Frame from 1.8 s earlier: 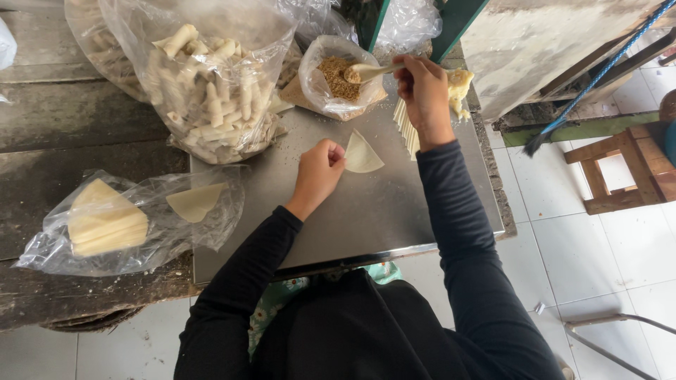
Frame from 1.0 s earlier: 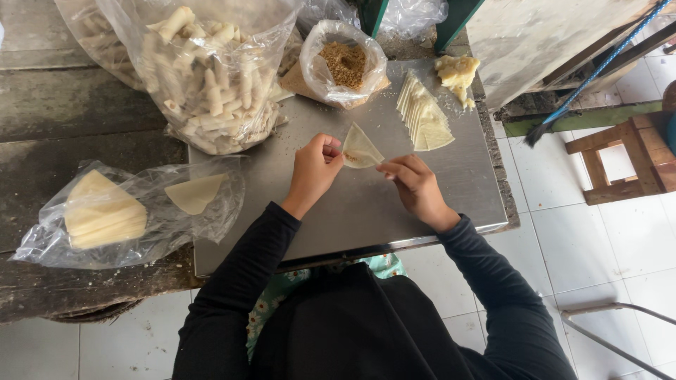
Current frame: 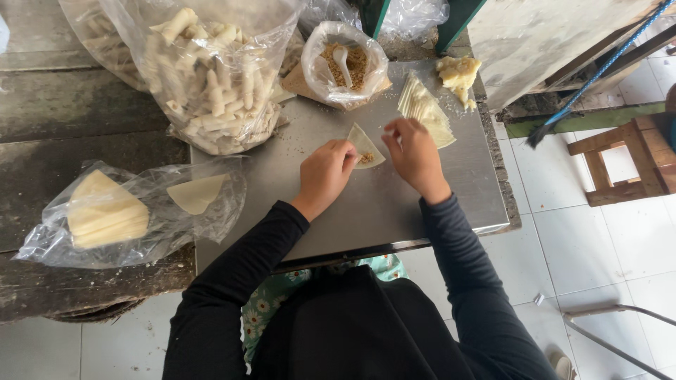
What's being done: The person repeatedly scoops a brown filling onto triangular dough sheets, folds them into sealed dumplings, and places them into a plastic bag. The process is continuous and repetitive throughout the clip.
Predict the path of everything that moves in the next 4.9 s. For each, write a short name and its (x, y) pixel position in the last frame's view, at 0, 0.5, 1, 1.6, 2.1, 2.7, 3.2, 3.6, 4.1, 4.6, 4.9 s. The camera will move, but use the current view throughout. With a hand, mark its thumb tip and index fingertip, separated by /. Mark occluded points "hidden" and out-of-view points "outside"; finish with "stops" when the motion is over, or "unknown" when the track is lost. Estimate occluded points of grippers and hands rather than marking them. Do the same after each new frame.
triangular dough sheet: (364, 149) (364, 150) (361, 152) (360, 150) (358, 146) (359, 163) (358, 152) (358, 154) (360, 152) (360, 153) (361, 147)
left hand: (354, 158)/(350, 155) (356, 166)/(354, 164) (356, 175)/(353, 168) (356, 169)/(352, 168) (358, 164)/(353, 162) (358, 171)/(353, 165) (357, 158)/(348, 157) (358, 158)/(348, 154) (359, 157)/(352, 156) (358, 158)/(354, 156) (355, 148)/(352, 148)
right hand: (384, 136)/(388, 127) (381, 160)/(386, 156) (369, 168)/(373, 155) (367, 171)/(365, 158) (369, 159)/(365, 156) (363, 162)/(367, 156) (366, 158)/(367, 155) (363, 157)/(371, 152) (367, 153)/(371, 150) (365, 158)/(370, 152) (368, 145)/(373, 140)

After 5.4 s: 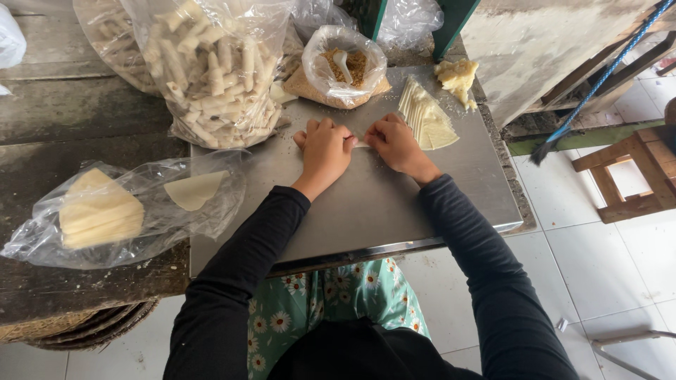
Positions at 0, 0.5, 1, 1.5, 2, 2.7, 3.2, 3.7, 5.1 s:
triangular dough sheet: (360, 141) (360, 140) (359, 129) (361, 123) (361, 107) (322, 20) hidden hidden hidden
triangular dough sheet: (438, 131) (438, 131) (438, 131) (438, 131) (438, 131) (433, 129) (430, 127) (434, 116) (367, 142)
left hand: (355, 138)/(350, 139) (350, 142)/(355, 138) (346, 136)/(354, 131) (353, 133)/(357, 117) (364, 114)/(360, 108) (328, 70)/(325, 66) (412, 139)/(420, 137) (426, 133)/(427, 125) (352, 149)/(344, 145)
right hand: (367, 138)/(368, 135) (387, 148)/(362, 136) (387, 146)/(360, 124) (385, 137)/(360, 114) (406, 125)/(381, 97) (422, 118)/(403, 99) (437, 138)/(438, 127) (445, 119)/(447, 116) (347, 79)/(333, 69)

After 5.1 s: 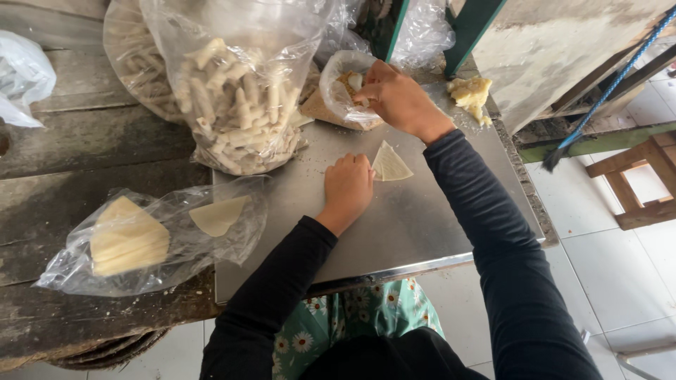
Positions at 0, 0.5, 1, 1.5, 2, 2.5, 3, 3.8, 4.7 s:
small plastic spoon: (356, 84) (370, 72) (378, 77) (405, 91) (404, 161) (391, 178) (409, 167) (369, 93) (369, 93)
left hand: (374, 172)/(366, 169) (369, 167)/(365, 166) (367, 168)/(368, 164) (368, 169)/(366, 160) (368, 170)/(365, 160) (368, 168)/(365, 160) (371, 166)/(367, 161) (380, 171)/(375, 166) (380, 180)/(378, 176)
right hand: (370, 106)/(357, 98) (379, 54)/(380, 53) (403, 57)/(398, 61) (442, 82)/(433, 82) (434, 150)/(431, 150) (409, 190)/(407, 184) (430, 180)/(428, 180) (404, 174)/(412, 165) (391, 177)/(391, 165)

